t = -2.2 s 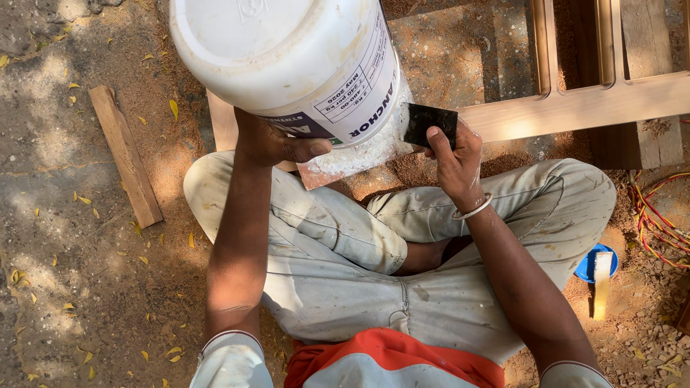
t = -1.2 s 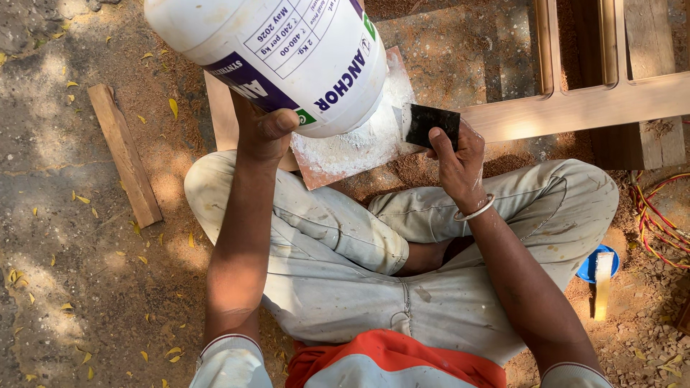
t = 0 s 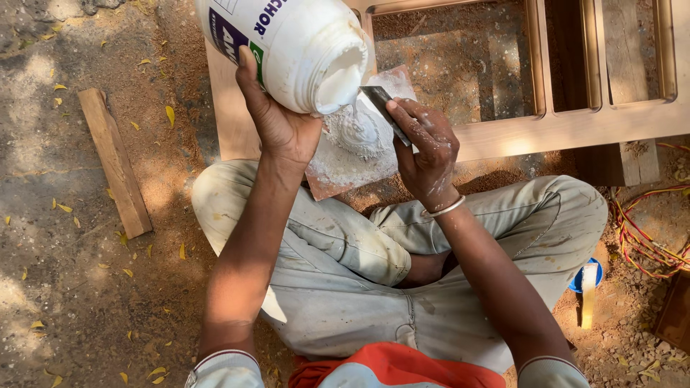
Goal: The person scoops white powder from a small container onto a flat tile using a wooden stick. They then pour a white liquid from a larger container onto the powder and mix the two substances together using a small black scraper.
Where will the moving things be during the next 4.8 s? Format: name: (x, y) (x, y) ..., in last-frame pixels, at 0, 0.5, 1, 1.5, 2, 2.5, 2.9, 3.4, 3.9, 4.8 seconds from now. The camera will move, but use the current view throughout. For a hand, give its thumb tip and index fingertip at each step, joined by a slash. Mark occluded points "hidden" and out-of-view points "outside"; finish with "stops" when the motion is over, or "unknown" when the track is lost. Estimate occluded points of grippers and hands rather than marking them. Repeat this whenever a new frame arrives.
white Anchor glue jar: (289, 41) (283, 43) (261, 39) (251, 38) (282, 28) (291, 36) (292, 36) (286, 42) (269, 42) (253, 30)
small black scraper: (386, 111) (362, 124) (395, 131) (425, 146) (408, 118) (397, 111) (387, 119) (380, 110) (347, 80) (385, 85)
left hand: (240, 56)/(282, 27) (239, 57)/(273, 27) (205, 64)/(252, 24) (197, 66)/(244, 27) (233, 62)/(264, 22) (244, 61)/(284, 28) (247, 62)/(284, 28) (227, 63)/(279, 22) (216, 69)/(266, 28) (206, 83)/(253, 14)
right hand: (398, 128)/(390, 103) (394, 145)/(367, 116) (415, 151)/(397, 123) (431, 155)/(425, 143) (412, 122)/(418, 114) (401, 108)/(399, 101) (395, 113)/(392, 107) (397, 106)/(392, 92) (372, 107)/(341, 86) (384, 111)/(385, 100)

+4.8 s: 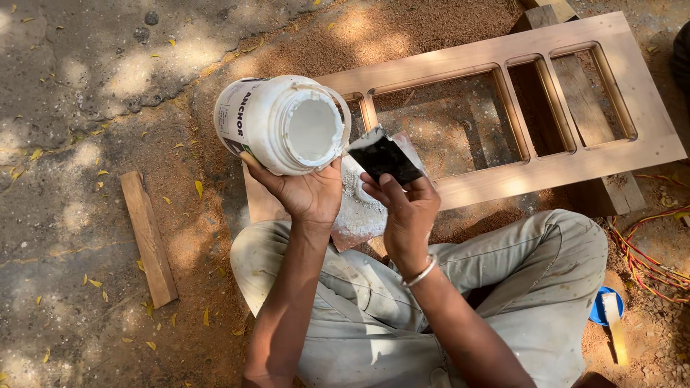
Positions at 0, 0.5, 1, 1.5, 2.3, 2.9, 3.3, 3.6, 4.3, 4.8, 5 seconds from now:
white Anchor glue jar: (280, 124) (280, 122) (287, 122) (289, 122) (296, 122) (296, 125) (284, 134) (264, 128) (464, 142) outside outside
small black scraper: (384, 157) (398, 159) (387, 146) (399, 155) (389, 164) (389, 153) (343, 158) (332, 170) (569, 232) outside outside
left hand: (244, 163)/(278, 113) (254, 159)/(274, 119) (261, 158)/(278, 120) (264, 160)/(279, 121) (267, 159)/(282, 121) (260, 155)/(282, 117) (248, 160)/(289, 124) (234, 162)/(268, 127) (360, 151)/(409, 131) (602, 309)/(632, 342) (650, 349)/outside
right hand: (385, 177)/(385, 168) (396, 178)/(398, 174) (392, 155)/(387, 154) (404, 168)/(397, 160) (401, 172)/(393, 168) (394, 170)/(389, 161) (372, 172)/(356, 155) (360, 193)/(333, 171) (575, 251)/(579, 233) outside outside

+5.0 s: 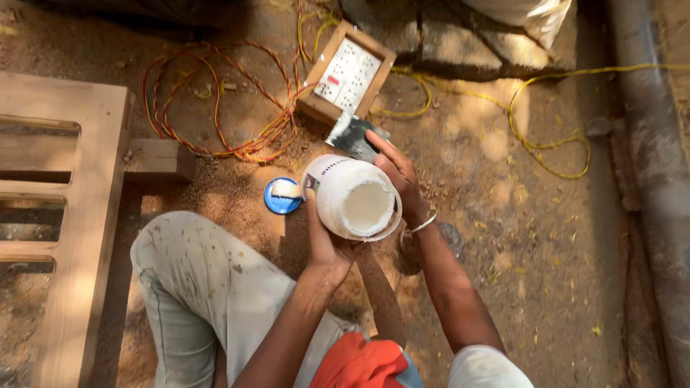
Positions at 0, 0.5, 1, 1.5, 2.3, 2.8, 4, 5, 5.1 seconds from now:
white Anchor glue jar: (349, 196) (379, 187) (375, 178) (375, 178) (375, 178) (375, 178) (375, 178) (382, 165) (368, 157)
small black scraper: (357, 137) (428, 147) (413, 147) (313, 151) (327, 132) (376, 93) (477, 110) (422, 118) (427, 115)
blue round lid: (282, 195) (282, 195) (282, 195) (282, 195) (281, 184) (230, 179) (404, 149) (395, 154) (396, 153)
flat wooden stick: (288, 190) (288, 190) (288, 190) (295, 182) (304, 164) (341, 151) (441, 150) (399, 166) (397, 164)
left hand: (304, 196)/(348, 186) (349, 195)/(356, 203) (281, 206)/(280, 208) (289, 207)/(289, 209) (304, 197)/(301, 192) (239, 175)/(240, 178) (382, 158)/(374, 145) (386, 165)/(365, 154) (374, 162)/(359, 158)
right hand: (378, 157)/(371, 134) (427, 159)/(435, 143) (422, 164)/(423, 151) (299, 190)/(317, 153) (317, 165)/(333, 139) (358, 148)/(387, 112) (440, 147)/(486, 112) (398, 158)/(430, 114) (402, 154)/(436, 114)

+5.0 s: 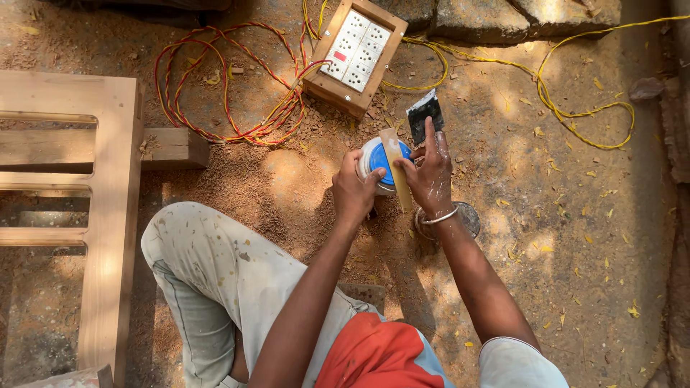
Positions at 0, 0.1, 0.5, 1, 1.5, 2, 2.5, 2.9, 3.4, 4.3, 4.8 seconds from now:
white Anchor glue jar: (377, 169) (362, 162) stops
small black scraper: (425, 116) (430, 114) (416, 133) (113, 305) (71, 344) outside outside outside outside outside outside
flat square tile with white powder: (65, 380) (65, 380) (65, 380) (65, 380) outside outside outside outside outside outside outside
left hand: (383, 169)/(361, 154) (369, 165)/(355, 159) (257, 214)/(258, 204) outside outside outside outside outside outside outside outside
right hand: (396, 160)/(433, 113) (401, 156)/(439, 114) (414, 164)/(431, 145) (118, 306)/(116, 289) (73, 345)/(82, 339) outside outside outside outside outside outside

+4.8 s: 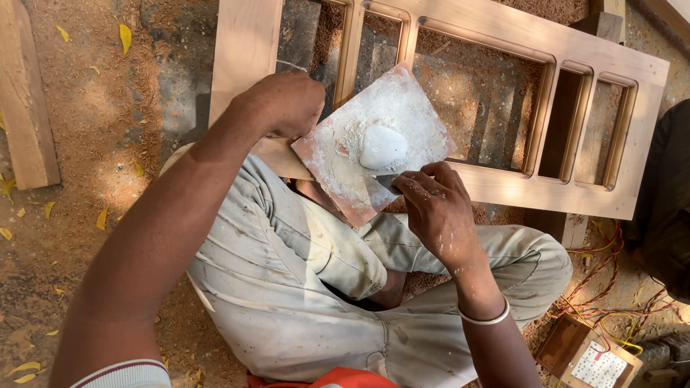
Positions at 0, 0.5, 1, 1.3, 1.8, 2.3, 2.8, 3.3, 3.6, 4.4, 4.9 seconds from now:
small black scraper: (391, 183) (383, 179) (381, 177) (384, 173) (356, 147) (355, 165) (383, 184) (381, 184) (382, 180) (408, 139) (401, 148)
left hand: (295, 124)/(302, 130) (302, 148)/(308, 143) (302, 148)/(304, 134) (307, 150)/(303, 144) (303, 146)/(306, 145) (301, 141)/(298, 141) (300, 137)/(296, 138) (300, 139)/(296, 134) (302, 140)/(297, 136) (307, 141)/(300, 142) (305, 142)/(296, 143)
right hand: (406, 195)/(397, 180) (399, 190)/(385, 170) (400, 184)/(384, 168) (401, 177)/(386, 163) (382, 158)/(359, 148) (392, 181)/(358, 170) (393, 192)/(386, 183) (394, 191)/(383, 173) (392, 186)/(383, 172) (416, 149)/(415, 145) (402, 155)/(406, 162)

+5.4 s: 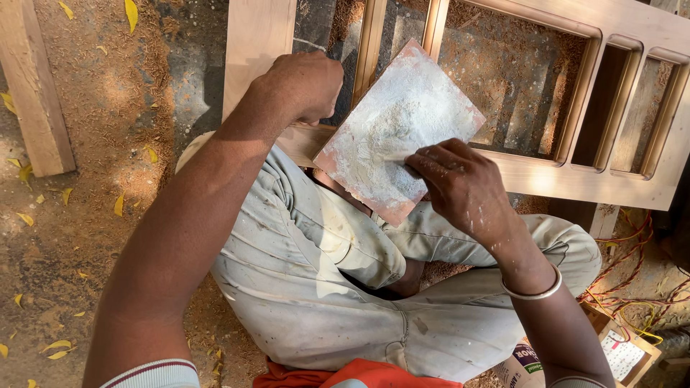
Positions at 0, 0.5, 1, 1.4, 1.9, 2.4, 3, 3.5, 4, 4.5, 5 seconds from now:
small black scraper: (410, 165) (403, 161) (407, 144) (410, 111) (386, 130) (400, 165) (400, 133) (403, 146) (403, 152) (389, 129) (419, 108)
left hand: (316, 112)/(311, 109) (317, 116)/(312, 106) (314, 115)/(313, 105) (313, 114)/(312, 112) (309, 110)/(312, 105) (306, 108)/(311, 99) (308, 105)/(307, 105) (309, 105)/(308, 103) (309, 105)/(313, 103) (305, 82)/(314, 72) (313, 114)/(306, 114)
right hand: (417, 172)/(407, 162) (423, 173)/(409, 152) (423, 157)/(410, 141) (417, 112)/(403, 107) (403, 133)/(383, 126) (412, 177)/(396, 167) (407, 153)/(405, 141) (409, 162)/(407, 148) (416, 158)/(410, 144) (401, 134)/(395, 130) (425, 119)/(423, 116)

